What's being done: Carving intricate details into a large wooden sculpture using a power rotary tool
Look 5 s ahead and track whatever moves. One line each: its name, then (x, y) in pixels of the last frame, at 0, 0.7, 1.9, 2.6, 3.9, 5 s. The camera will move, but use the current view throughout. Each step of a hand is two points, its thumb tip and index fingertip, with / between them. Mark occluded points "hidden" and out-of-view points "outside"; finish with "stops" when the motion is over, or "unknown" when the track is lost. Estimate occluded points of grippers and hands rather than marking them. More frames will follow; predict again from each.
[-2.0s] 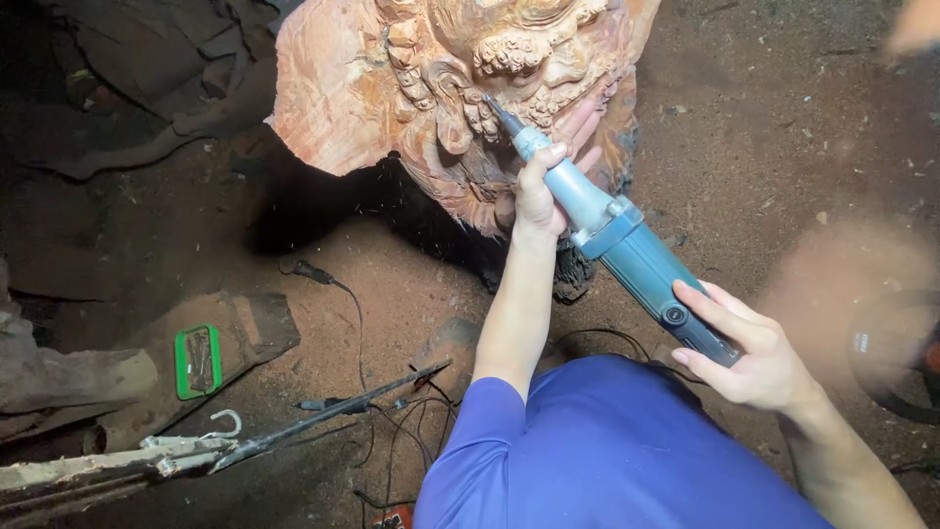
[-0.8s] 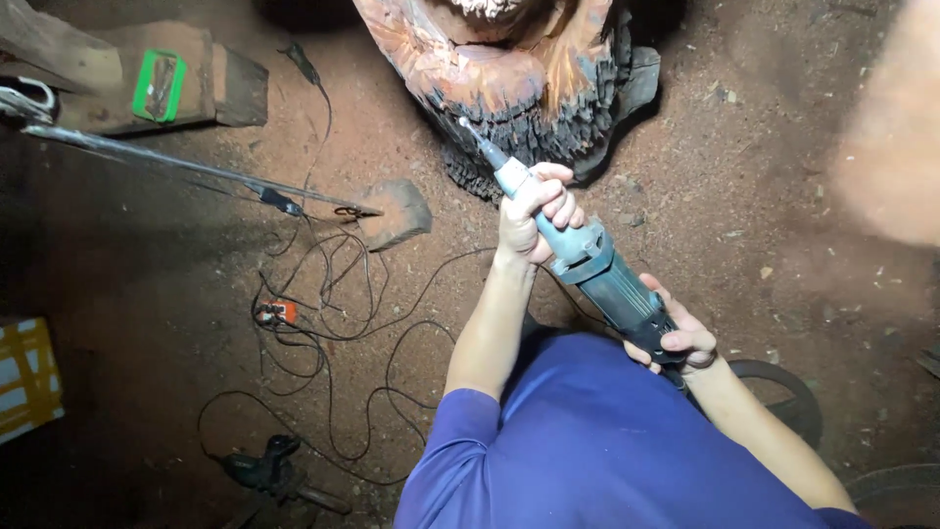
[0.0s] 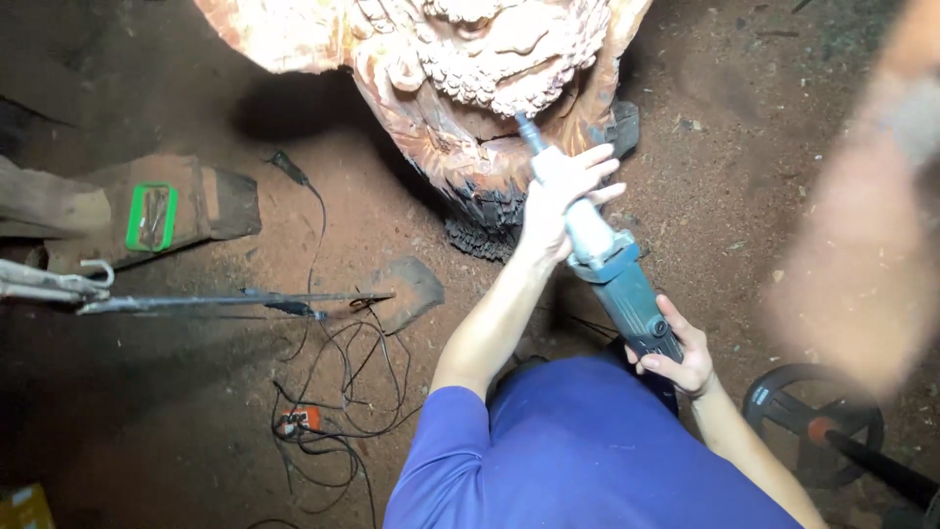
teal and grey rotary grinder: (607, 260) (579, 213) (569, 216) stops
left hand: (597, 175)/(592, 162) (528, 121)/(513, 115) (528, 112)/(519, 108) (552, 112)/(534, 105) (537, 123)/(520, 117) (545, 122)/(530, 114)
right hand: (646, 361)/(661, 302) (625, 326)/(643, 255) (610, 326)/(625, 260) stops

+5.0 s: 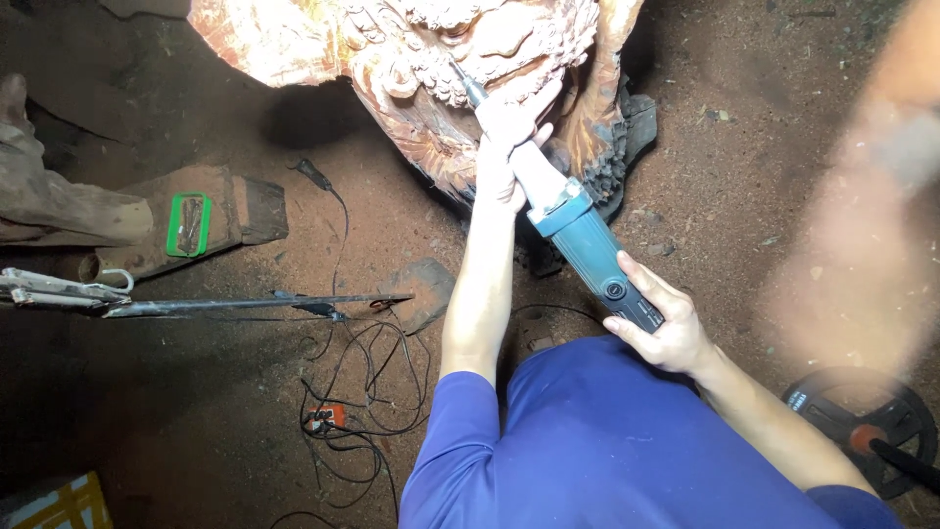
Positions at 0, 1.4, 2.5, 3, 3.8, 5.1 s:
teal and grey rotary grinder: (562, 213) (561, 210) (538, 202) (524, 199) (526, 200) (515, 205)
left hand: (529, 116)/(515, 108) (521, 112)/(508, 102) (505, 92)/(500, 78) (498, 87)/(511, 75) (495, 108)/(498, 122) (491, 109)/(488, 120)
right hand: (611, 322)/(622, 257) (607, 319)/(620, 254) (591, 322)/(599, 249) (574, 319)/(583, 246) (574, 320)/(582, 248) (559, 328)/(574, 252)

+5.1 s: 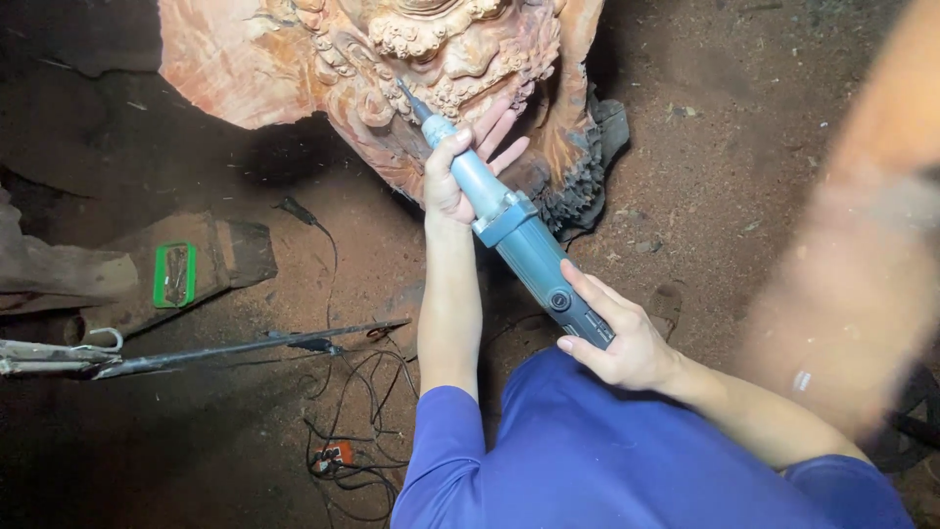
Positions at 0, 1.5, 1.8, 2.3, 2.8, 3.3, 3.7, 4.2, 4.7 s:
teal and grey rotary grinder: (505, 222) (540, 219) (540, 221) (539, 224) (538, 223) (541, 221) (533, 263) (558, 275) (588, 244)
left hand: (470, 132)/(469, 142) (492, 133)/(497, 144) (492, 137)/(497, 148) (492, 140)/(497, 150) (492, 137)/(494, 149) (493, 139)/(500, 146) (469, 207)/(473, 182) (493, 219)/(496, 203) (532, 170)/(536, 164)
right hand: (564, 338)/(569, 262) (607, 328)/(602, 254) (609, 330)/(605, 255) (605, 338)/(602, 259) (604, 336)/(607, 261) (611, 331)/(608, 255) (700, 410)/(651, 427) (727, 471)/(653, 507) (666, 333)/(660, 263)

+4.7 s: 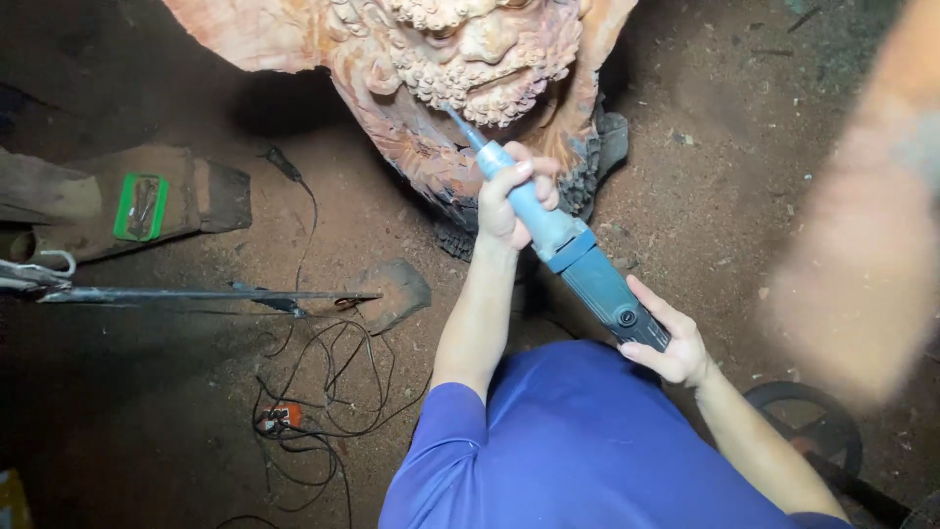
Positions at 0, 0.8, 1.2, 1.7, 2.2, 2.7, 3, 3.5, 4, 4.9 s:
teal and grey rotary grinder: (570, 250) (562, 225) (564, 222) (557, 226) (550, 229) (544, 229) (540, 229) (530, 224) (531, 226) (538, 231)
left hand: (530, 167)/(534, 162) (540, 112)/(525, 110) (534, 123)/(531, 123) (530, 126)/(525, 124) (522, 127)/(518, 128) (518, 132)/(503, 141) (515, 134)/(508, 140) (501, 130)/(500, 131) (502, 131)/(504, 130) (514, 137)/(514, 136)
right hand: (626, 348)/(633, 281) (607, 336)/(625, 270) (607, 332)/(628, 265) (600, 334)/(620, 268) (595, 335)/(614, 270) (586, 336)/(608, 271) (580, 337)/(605, 272) (572, 331)/(595, 267) (570, 332)/(592, 268) (575, 337)/(597, 274)

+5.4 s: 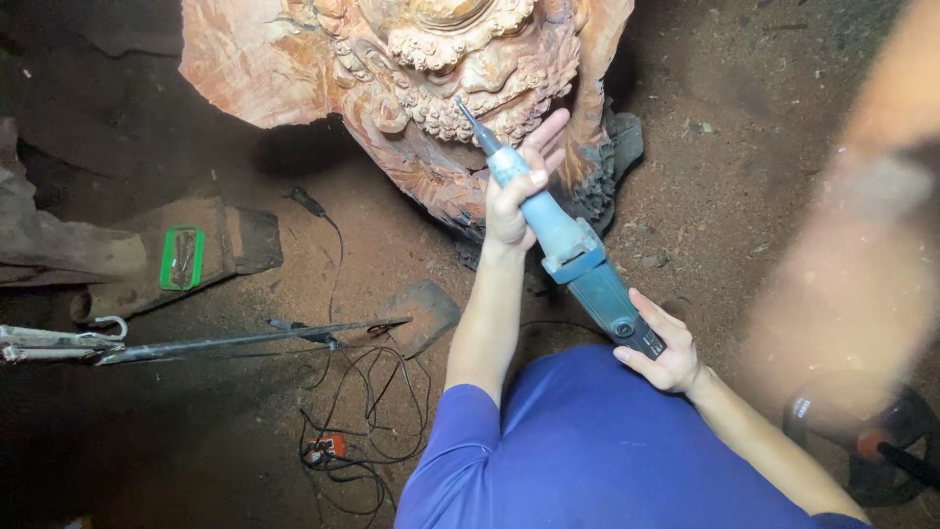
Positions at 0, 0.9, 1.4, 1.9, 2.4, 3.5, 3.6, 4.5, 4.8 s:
teal and grey rotary grinder: (577, 262) (602, 248) (627, 259) (605, 242) (585, 237) (613, 240) (600, 243) (585, 258) (561, 263)
left hand: (548, 171)/(546, 167) (565, 151)/(563, 153) (606, 165)/(600, 172) (614, 168)/(607, 169) (582, 147)/(573, 152) (614, 161)/(605, 155) (601, 165)/(593, 166) (553, 179)/(556, 183) (543, 174)/(535, 123)
right hand: (619, 352)/(634, 292) (651, 346)/(666, 282) (654, 343)/(662, 267) (603, 318)/(608, 283) (595, 310)/(602, 263) (619, 311)/(626, 268) (608, 318)/(611, 269) (652, 351)/(610, 322) (599, 359)/(578, 328)

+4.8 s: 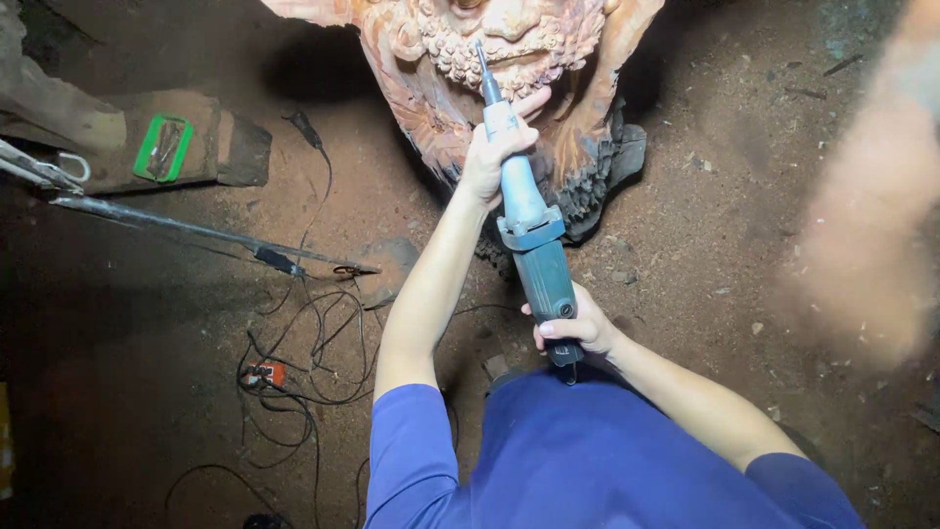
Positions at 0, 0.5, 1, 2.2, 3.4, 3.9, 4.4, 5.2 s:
teal and grey rotary grinder: (532, 231) (512, 213) stops
left hand: (536, 137)/(543, 89) (527, 113)/(541, 85) (528, 115)/(544, 83) (529, 107)/(539, 76) (524, 117)/(537, 79) (519, 122)/(538, 82) stops
right hand: (542, 329)/(532, 299) (506, 319)/(498, 301) (504, 315)/(500, 289) (505, 309)/(502, 278) (512, 311)/(503, 281) (514, 311)/(509, 272) stops

